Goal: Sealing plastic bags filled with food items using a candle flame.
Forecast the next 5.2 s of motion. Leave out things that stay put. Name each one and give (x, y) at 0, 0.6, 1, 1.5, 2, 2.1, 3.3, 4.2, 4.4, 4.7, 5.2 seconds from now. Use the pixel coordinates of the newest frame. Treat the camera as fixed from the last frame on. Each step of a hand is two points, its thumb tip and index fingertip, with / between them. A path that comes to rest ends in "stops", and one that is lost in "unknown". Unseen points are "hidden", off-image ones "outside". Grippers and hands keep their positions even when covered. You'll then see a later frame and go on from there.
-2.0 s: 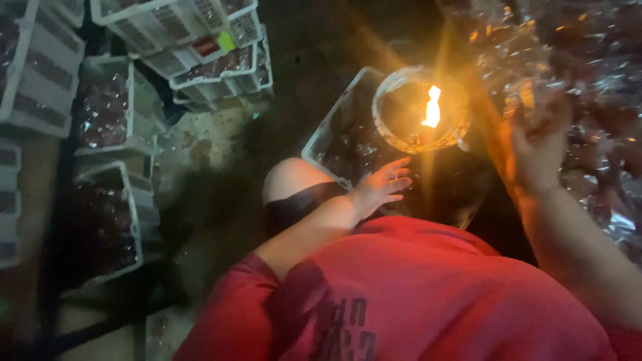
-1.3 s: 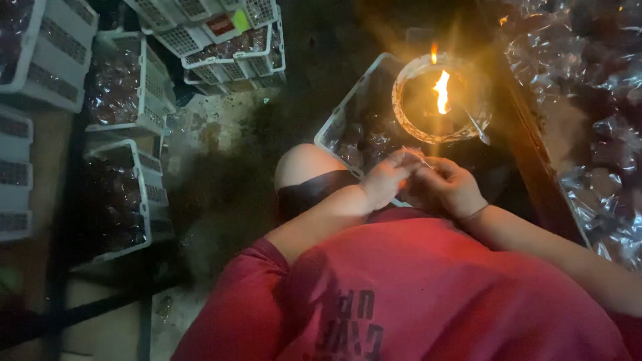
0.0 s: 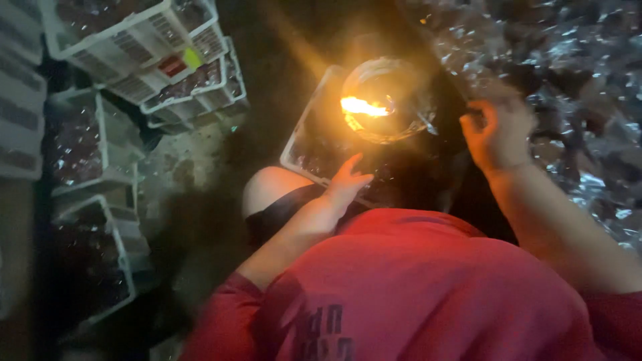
clear plastic bag of brown food: hidden (535, 97) (405, 167) (390, 185) (401, 146) (401, 147) hidden hidden hidden hidden hidden
clear plastic bag of brown food: hidden hidden hidden hidden hidden hidden (515, 92) (457, 148) (401, 170) (396, 181) (386, 187)
left hand: (372, 176)/(360, 156) (383, 178)/(385, 165) (398, 188)/(390, 165) (387, 175)/(389, 169) (367, 155)/(366, 150) (372, 159)/(370, 153) (378, 183)/(370, 167) (394, 184)/(388, 156) (394, 183)/(389, 162) (390, 178)/(382, 166) (361, 155)/(361, 156)
right hand: (466, 116)/(476, 107) (552, 83)/(551, 80) (407, 154)/(407, 140) (390, 164)/(393, 160) (395, 130)/(401, 137) (396, 130)/(403, 141) (534, 113)/(551, 95) (441, 146)/(443, 138) (414, 155)/(413, 148) (399, 164)/(389, 154) (381, 177)/(383, 174)

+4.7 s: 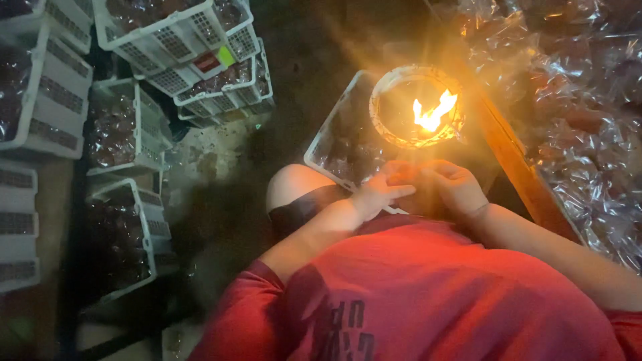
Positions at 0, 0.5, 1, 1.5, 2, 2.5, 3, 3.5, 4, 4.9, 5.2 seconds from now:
clear plastic bag of brown food: (421, 189) (410, 193) (429, 177) (404, 181) hidden hidden hidden hidden hidden hidden hidden
clear plastic bag of brown food: hidden hidden hidden hidden (609, 113) (432, 188) (412, 191) (424, 176) (424, 173) hidden hidden
left hand: (416, 185)/(409, 173) (387, 160)/(387, 161) (407, 174)/(399, 161) (404, 193)/(401, 172) (402, 181)/(403, 173) (419, 196)/(416, 167) (409, 174)/(411, 173) (394, 163)/(391, 149) (408, 177)/(404, 160) (401, 184)/(399, 174) (405, 179)/(407, 169)
right hand: (427, 171)/(416, 161) (406, 183)/(409, 181) (428, 147)/(434, 159) (458, 148)/(460, 141) (615, 115)/(633, 115) (431, 178)/(431, 170) (418, 171)/(420, 169) (422, 157)/(425, 162) (421, 146)/(425, 155) (533, 118)/(549, 103) (540, 111)/(572, 87)

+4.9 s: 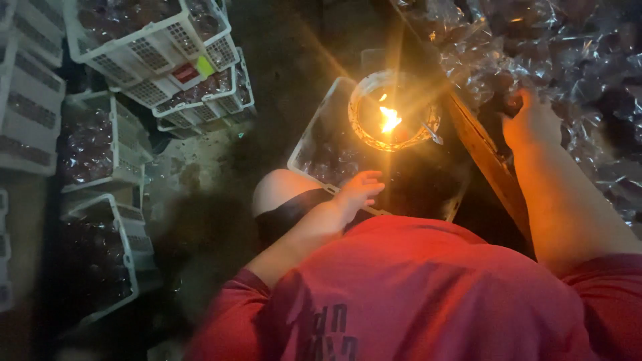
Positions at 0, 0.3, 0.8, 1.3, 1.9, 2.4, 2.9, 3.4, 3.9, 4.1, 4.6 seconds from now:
clear plastic bag of brown food: (512, 100) (521, 97) (404, 176) (395, 201) (389, 198) (413, 161) (398, 190) hidden hidden hidden hidden
clear plastic bag of brown food: hidden hidden hidden hidden hidden hidden hidden (513, 144) (433, 167) (398, 178) (395, 189)
left hand: (382, 185)/(380, 175) (386, 179)/(387, 170) (389, 179)/(383, 162) (390, 190)/(389, 184) (388, 179)/(378, 174) (382, 169)/(373, 160) (391, 187)/(394, 176) (383, 192)/(371, 166) (398, 190)/(392, 165) (391, 186)/(382, 161) (381, 171)/(374, 161)
right hand: (502, 115)/(516, 100) (507, 108)/(535, 85) (421, 158)/(430, 136) (394, 199)/(392, 181) (387, 195)/(387, 187) (406, 132)/(411, 135) (402, 173)/(402, 176) (520, 153)/(509, 128) (424, 160)/(423, 155) (409, 177)/(409, 158) (414, 184)/(407, 178)

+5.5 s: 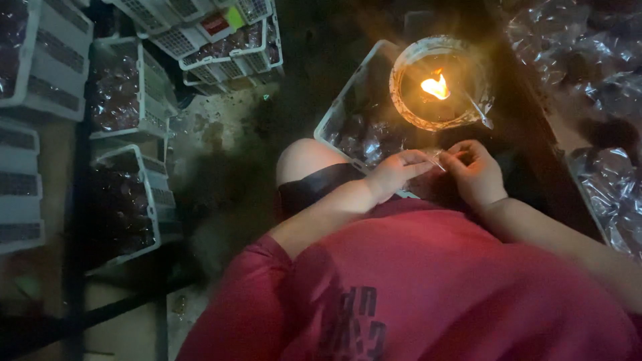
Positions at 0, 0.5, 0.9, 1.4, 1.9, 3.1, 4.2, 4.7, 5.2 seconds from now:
clear plastic bag of brown food: (433, 178) (453, 152) (440, 163) hidden hidden hidden hidden hidden hidden
clear plastic bag of brown food: hidden hidden hidden hidden hidden hidden outside (487, 148) (431, 178)
left hand: (434, 165)/(435, 163) (403, 138)/(401, 136) (430, 168)/(424, 149) (396, 161)/(388, 141) (428, 187)/(435, 175) (442, 190)/(448, 179) (426, 166)/(420, 172) (449, 159)/(450, 143) (434, 150)/(433, 151)
right hand: (446, 156)/(445, 153) (452, 131)/(453, 132) (439, 137)/(438, 140) (499, 138)/(496, 132) (541, 175)/(555, 156) (549, 170)/(558, 162) (608, 136)/outside (496, 139)/(491, 135) (437, 160)/(447, 153)

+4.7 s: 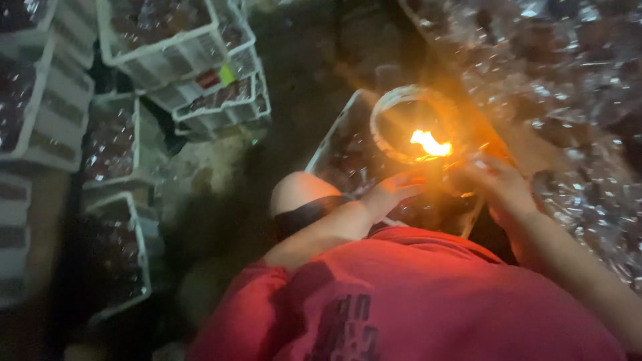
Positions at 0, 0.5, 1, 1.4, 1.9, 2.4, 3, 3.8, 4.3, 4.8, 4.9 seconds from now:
clear plastic bag of brown food: (456, 175) (413, 206) (426, 174) (423, 201) hidden hidden hidden hidden hidden hidden hidden
clear plastic bag of brown food: hidden hidden hidden hidden hidden (575, 153) (417, 197) (425, 176) (413, 196) hidden hidden
clear plastic bag of brown food: hidden hidden hidden hidden hidden hidden hidden hidden hidden (566, 141) (520, 151)
left hand: (426, 188)/(425, 174) (412, 181)/(412, 182) (407, 175)/(401, 169) (411, 203)/(413, 183) (410, 205)/(399, 193) (423, 197)/(426, 187) (416, 184)/(419, 187) (418, 187)/(411, 172) (408, 206)/(410, 186) (423, 199)/(424, 186) (425, 200)/(423, 176)
right hand: (462, 168)/(458, 165) (416, 190)/(424, 183) (415, 155)/(419, 159) (422, 185)/(433, 193) (519, 171)/(517, 153) (579, 141)/(582, 137) (429, 183)/(432, 185) (425, 152)/(433, 169) (500, 157)/(502, 150) (544, 154)/(558, 135) (496, 164)/(500, 165)

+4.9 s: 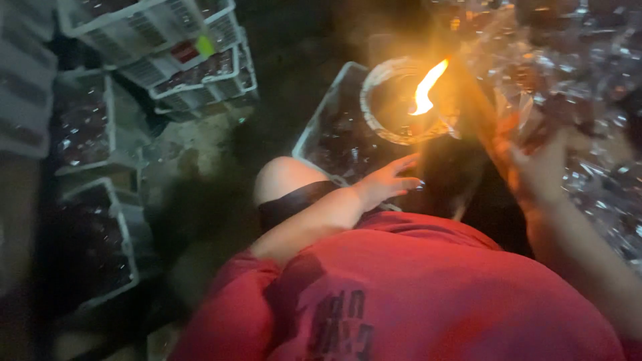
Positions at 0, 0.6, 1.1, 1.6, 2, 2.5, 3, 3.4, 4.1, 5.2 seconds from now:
clear plastic bag of brown food: (522, 128) (410, 177) (425, 163) (414, 181) hidden hidden hidden hidden hidden hidden
clear plastic bag of brown food: hidden hidden hidden hidden (575, 114) (500, 142) (410, 179) (401, 183) (424, 165) hidden
left hand: (418, 181)/(417, 154) (413, 157)/(416, 161) (414, 163)/(406, 148) (397, 182)/(411, 170) (399, 181)/(390, 165) (415, 174)/(417, 157) (409, 161)/(406, 161) (400, 157)/(392, 150) (408, 170)/(404, 151) (410, 177)/(411, 167)
right hand: (496, 142)/(499, 144) (415, 163)/(418, 158) (429, 138)/(430, 140) (417, 164)/(422, 160) (554, 131)/(578, 115) (487, 146)/(524, 100) (410, 162)/(412, 156) (397, 171)/(397, 169) (410, 141)/(416, 152) (567, 125)/(571, 115)

